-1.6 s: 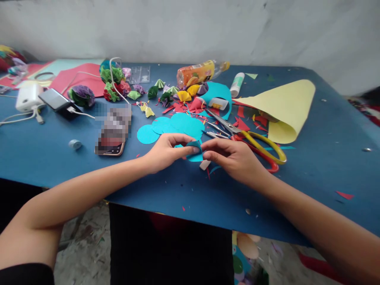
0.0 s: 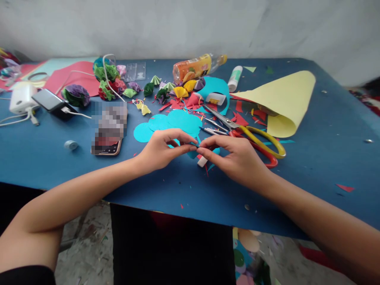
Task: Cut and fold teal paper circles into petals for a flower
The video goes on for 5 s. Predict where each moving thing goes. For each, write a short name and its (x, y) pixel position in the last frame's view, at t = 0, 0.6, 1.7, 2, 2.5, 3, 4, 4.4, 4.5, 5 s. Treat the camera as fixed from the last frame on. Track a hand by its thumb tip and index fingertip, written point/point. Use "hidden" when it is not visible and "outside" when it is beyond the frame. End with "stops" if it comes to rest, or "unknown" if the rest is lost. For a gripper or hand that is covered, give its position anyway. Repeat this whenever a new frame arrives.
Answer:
teal paper circle: (195, 150) (197, 152) (198, 152) (197, 153) (197, 143) (197, 144) (203, 143) (201, 147) (205, 145) (205, 145)
teal paper circle: hidden hidden hidden hidden hidden hidden (184, 137) (190, 131) (192, 130) (191, 141)
left hand: (197, 146)/(196, 144) (198, 149)/(195, 151) (196, 153)/(201, 144) (195, 150)/(196, 147) (198, 141)/(187, 140) (199, 146)/(191, 144) (188, 149)/(185, 129) (185, 139)/(183, 139) (187, 139)/(185, 140) (196, 148)/(193, 139)
right hand: (198, 148)/(199, 151) (201, 150)/(200, 153) (196, 152)/(202, 149) (195, 154)/(198, 150) (201, 147)/(203, 153) (203, 147)/(202, 153) (207, 142)/(207, 144) (204, 148)/(208, 150) (202, 146)/(201, 141) (202, 147)/(202, 148)

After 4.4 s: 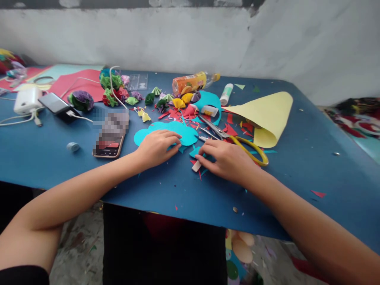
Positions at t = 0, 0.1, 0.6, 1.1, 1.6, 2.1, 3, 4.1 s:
teal paper circle: (186, 139) (187, 138) (186, 148) (187, 149) (188, 150) (186, 154) (193, 147) (194, 157)
left hand: (181, 145)/(180, 145) (183, 145)/(181, 146) (190, 153)/(189, 145) (190, 153)/(189, 148) (190, 153)/(190, 151) (188, 162)/(186, 165) (191, 145)/(192, 154) (190, 160)/(193, 146)
right hand: (197, 154)/(201, 156) (196, 153)/(196, 148) (195, 153)/(196, 154) (195, 152)/(200, 145) (196, 151)/(195, 148) (194, 155)/(193, 151) (202, 147)/(195, 142) (198, 154)/(194, 150)

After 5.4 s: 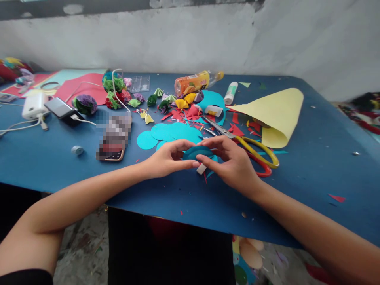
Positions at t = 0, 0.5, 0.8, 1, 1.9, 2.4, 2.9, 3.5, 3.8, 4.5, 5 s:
teal paper circle: (198, 154) (199, 156) (197, 156) (197, 158) (197, 152) (198, 161) (202, 159) (197, 150) (196, 151) (198, 162) (195, 160)
left hand: (200, 163)/(198, 151) (200, 161)/(199, 155) (200, 162)/(200, 157) (202, 170)/(195, 170) (196, 151)/(201, 155) (193, 160)/(198, 158) (188, 161)/(196, 165) (188, 155)/(199, 146) (189, 156)/(198, 148) (194, 163)/(195, 155) (193, 158)/(198, 149)
right hand: (198, 156)/(203, 147) (197, 156)/(201, 148) (197, 156)/(200, 149) (196, 158)/(199, 151) (207, 148)/(198, 145) (194, 161)/(196, 153) (202, 154)/(198, 142) (202, 153)/(200, 151) (202, 154)/(200, 155) (196, 160)/(197, 153) (198, 156)/(199, 152)

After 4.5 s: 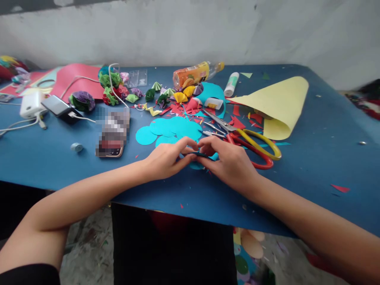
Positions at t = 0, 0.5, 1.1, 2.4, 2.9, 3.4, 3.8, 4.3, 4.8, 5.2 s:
teal paper circle: (198, 156) (194, 154) (191, 150) (194, 152) (196, 149) (196, 148) (195, 145) (194, 148) (194, 152) (194, 143)
left hand: (194, 157)/(195, 149) (193, 152)/(198, 143) (197, 146)/(197, 148) (197, 150)/(201, 151) (194, 150)/(194, 151) (193, 146)/(193, 147) (192, 144)/(194, 139) (192, 149)/(193, 150) (195, 155)/(195, 154) (197, 144)/(195, 146)
right hand: (196, 154)/(197, 147) (198, 150)/(198, 145) (193, 154)/(193, 159) (196, 154)/(199, 162) (198, 149)/(201, 151) (195, 151)/(198, 139) (198, 145)/(206, 145) (195, 153)/(196, 147) (196, 151)/(199, 154) (200, 144)/(202, 137)

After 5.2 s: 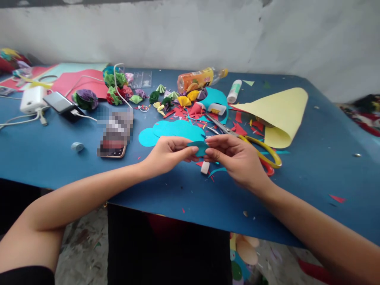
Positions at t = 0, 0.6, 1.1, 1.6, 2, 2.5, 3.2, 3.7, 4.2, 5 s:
teal paper circle: (198, 148) (196, 140) (193, 131) (181, 118) (185, 124) (188, 126) (186, 130) (179, 132) (182, 136) (183, 137)
scissors with red and yellow handles: (240, 140) (238, 143) (244, 136) (224, 155) (224, 161) (226, 161) (233, 166) (234, 166) (231, 174) (232, 175)
left hand: (201, 149)/(199, 151) (197, 143)/(187, 145) (193, 132)/(185, 140) (180, 120)/(169, 139) (183, 127)/(174, 142) (186, 129)/(175, 143) (183, 129)/(170, 142) (177, 127)/(166, 140) (182, 134)/(170, 146) (186, 134)/(172, 148)
right hand: (205, 149)/(206, 142) (239, 153)/(250, 151) (235, 150)/(240, 134) (244, 196)/(208, 156) (242, 201)/(210, 158) (247, 200)/(216, 167) (227, 184)/(222, 172) (231, 180)/(231, 177) (247, 206)/(222, 175) (238, 203)/(221, 178)

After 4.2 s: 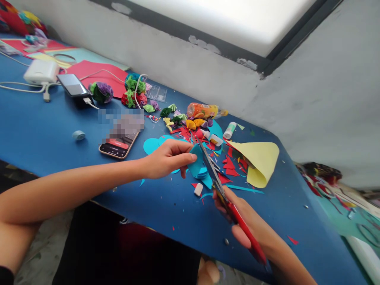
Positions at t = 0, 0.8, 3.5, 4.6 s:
teal paper circle: (196, 159) (197, 160) hidden (212, 181)
scissors with red and yellow handles: (226, 202) (226, 203) (246, 183) (246, 183)
left hand: (199, 158)/(185, 165) (202, 159)/(185, 167) (211, 181)/(213, 177) (193, 161)/(193, 154)
right hand: (240, 234)/(214, 200) (231, 229)/(211, 202) unknown

